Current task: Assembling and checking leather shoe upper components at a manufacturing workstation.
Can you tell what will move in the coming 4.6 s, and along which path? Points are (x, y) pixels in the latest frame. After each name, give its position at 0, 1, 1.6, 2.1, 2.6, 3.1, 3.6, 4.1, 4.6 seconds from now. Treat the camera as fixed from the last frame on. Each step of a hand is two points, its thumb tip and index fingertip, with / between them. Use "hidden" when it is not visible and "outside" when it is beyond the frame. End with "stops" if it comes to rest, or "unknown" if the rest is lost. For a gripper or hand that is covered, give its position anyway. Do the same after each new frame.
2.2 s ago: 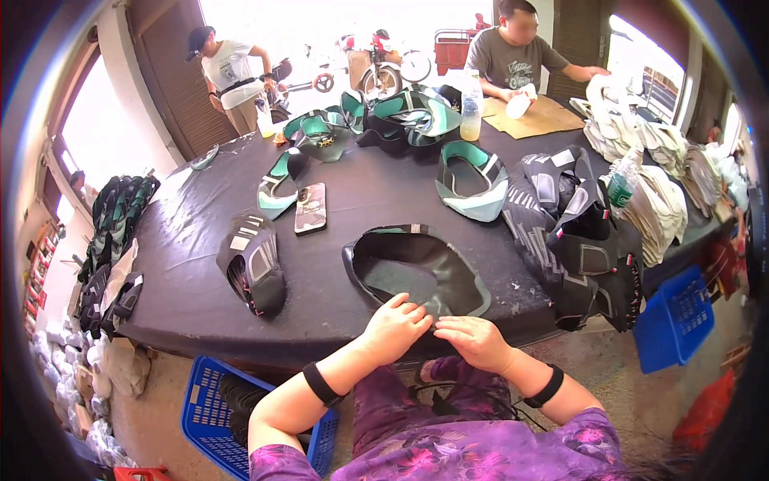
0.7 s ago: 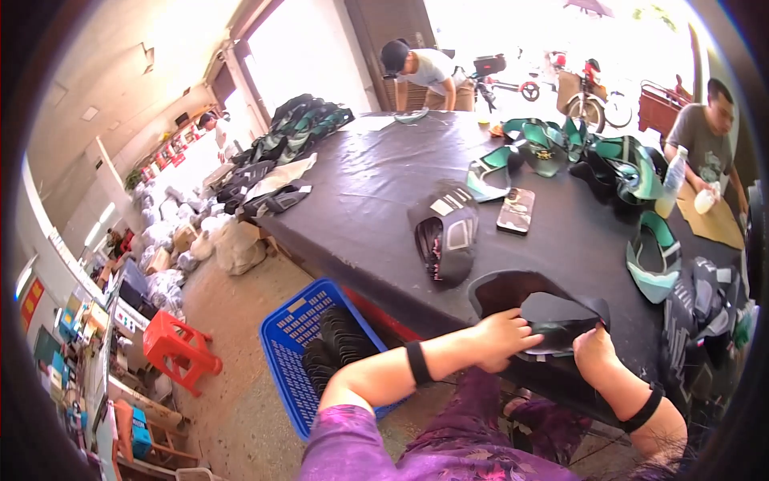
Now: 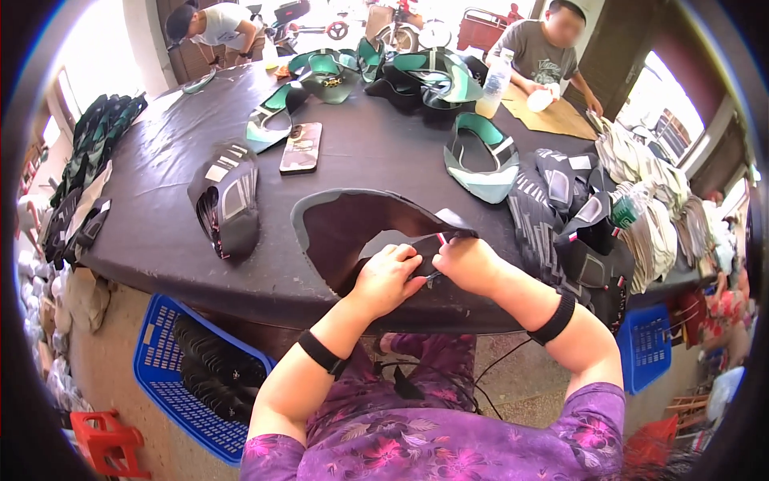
black leather shoe upper with gold buckle and striped heel tab: (375, 238) (417, 229) (427, 186) (431, 182) (433, 187) (369, 277) (370, 288) (370, 287) (364, 291)
left hand: (421, 283)/(421, 257) (445, 291)/(446, 266) (439, 267)/(438, 257) (438, 259)/(433, 258) (427, 305)/(431, 300) (292, 268)/(325, 262) (313, 287)/(343, 289) (292, 269)/(275, 248) (367, 399)/(363, 389)
right hand: (449, 269)/(450, 266) (463, 262)/(465, 258) (463, 252)/(461, 246) (460, 262)/(464, 255) (436, 319)/(450, 305) (448, 381)/(412, 362) (466, 313)/(428, 310) (419, 312)/(408, 290) (395, 337)/(388, 307)

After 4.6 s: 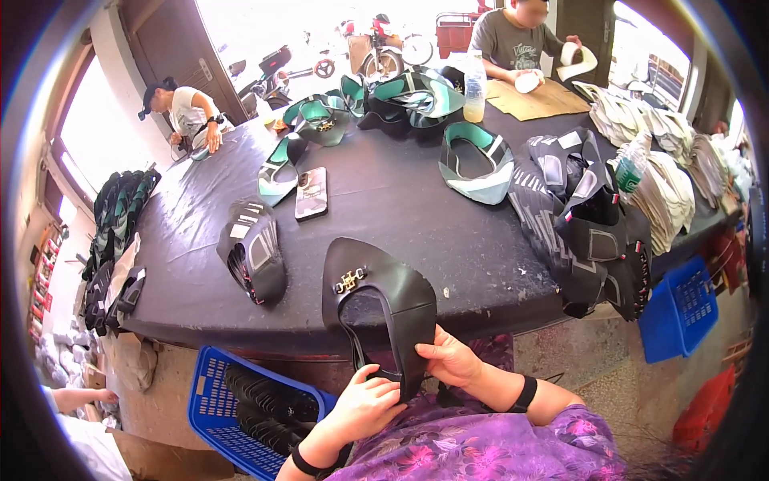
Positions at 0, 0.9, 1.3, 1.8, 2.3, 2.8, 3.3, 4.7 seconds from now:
black leather shoe upper with gold buckle and striped heel tab: (382, 310) (168, 249) (197, 278) stops
black leather shoe upper with gold buckle and teal lining: (476, 164) (476, 164) (476, 164) (475, 155) (425, 250) (427, 267) (435, 266) (396, 230)
left hand: (402, 408)/(397, 400) (206, 311)/(206, 300) (201, 312)/(183, 290) (230, 325)/(222, 308) (382, 344)/(352, 270) (392, 331)/(363, 283) (381, 320)/(368, 284) (370, 299)/(404, 308)
right hand: (419, 347)/(408, 321) (444, 286)/(438, 270) (487, 221)/(483, 211) (479, 185)/(482, 186) (460, 173)/(453, 157) (434, 195)/(425, 177) (439, 202)/(432, 173) (415, 362)/(417, 345)

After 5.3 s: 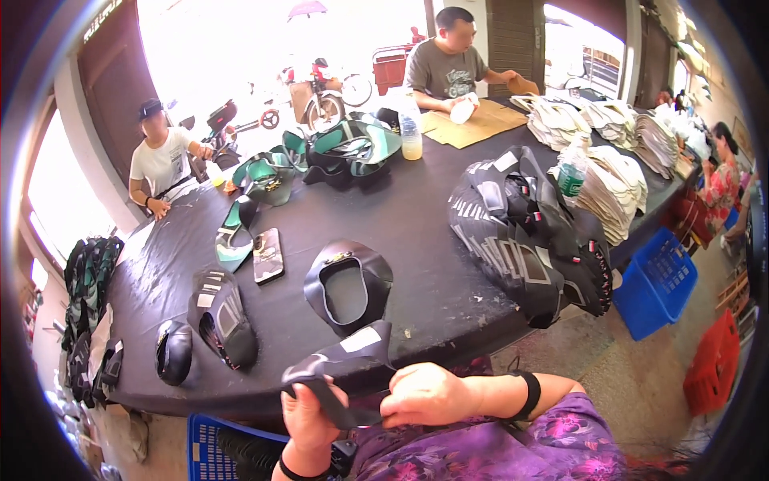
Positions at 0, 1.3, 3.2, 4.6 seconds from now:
black leather shoe upper with gold buckle and teal lining: (347, 285) (383, 316) (400, 290) (396, 288)
left hand: (291, 385)/(317, 371) (390, 342)/(394, 325) (376, 339)/(397, 331) (400, 361)/(397, 338)
right hand: (387, 428)/(382, 411) (376, 421)/(375, 378) (377, 367)/(369, 347) (418, 349)/(411, 336)

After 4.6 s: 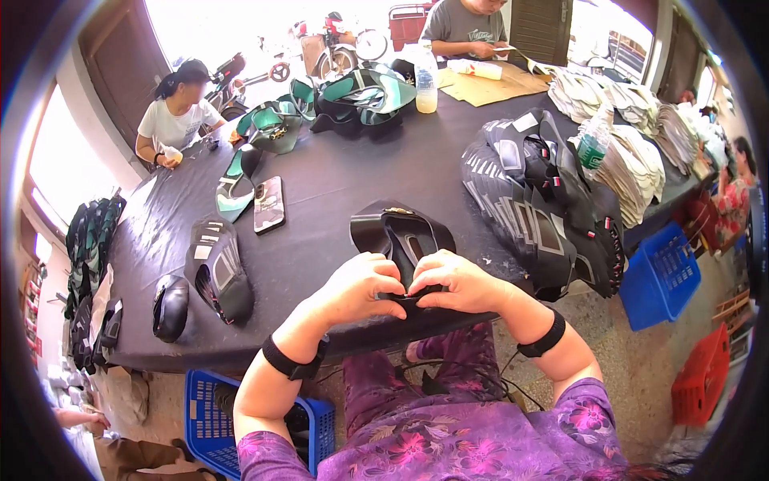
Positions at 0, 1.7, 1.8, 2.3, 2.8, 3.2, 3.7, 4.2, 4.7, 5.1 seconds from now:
black leather shoe upper with gold buckle and teal lining: (401, 240) (400, 246) (400, 247) (399, 246) (398, 249) (395, 250) (401, 260) (400, 283) (406, 302) (407, 301)
left hand: (400, 319)/(399, 294) (406, 319)/(404, 296) (406, 319)/(404, 298) (408, 316)/(399, 301) (402, 317)/(392, 305) (407, 323)/(396, 316) (401, 348)/(392, 331) (385, 365)/(364, 354) (370, 363)/(352, 364) (374, 374)/(354, 371)
right hand: (420, 308)/(414, 294) (421, 311)/(415, 294) (421, 311)/(415, 295) (418, 311)/(414, 296) (416, 311)/(414, 297) (418, 313)/(416, 298) (410, 333)/(406, 311) (429, 308)/(416, 307) (425, 314)/(415, 310) (432, 314)/(416, 308)

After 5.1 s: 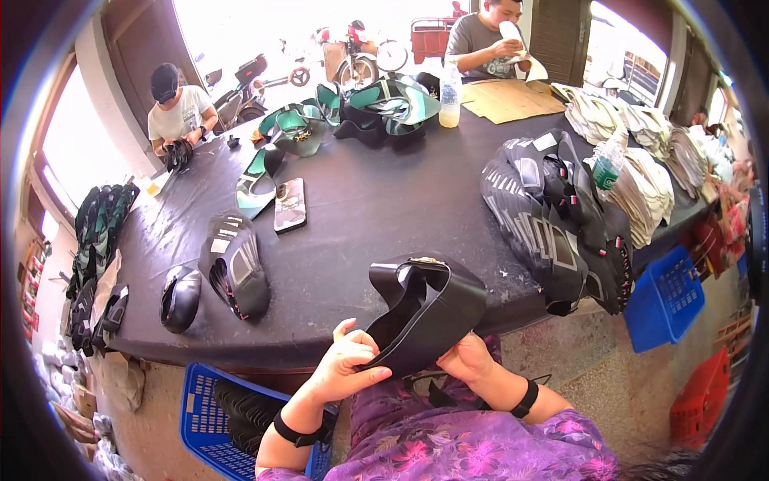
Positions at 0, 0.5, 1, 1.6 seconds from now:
black leather shoe upper with gold buckle and teal lining: (425, 308) (432, 314) (410, 302) (398, 281)
left hand: (389, 377)/(369, 373) (397, 388)/(377, 386) (412, 402)/(391, 399) (422, 365)/(433, 334)
right hand: (448, 321)/(433, 316) (453, 322)/(442, 305) (454, 307)/(448, 296) (437, 262)/(441, 232)

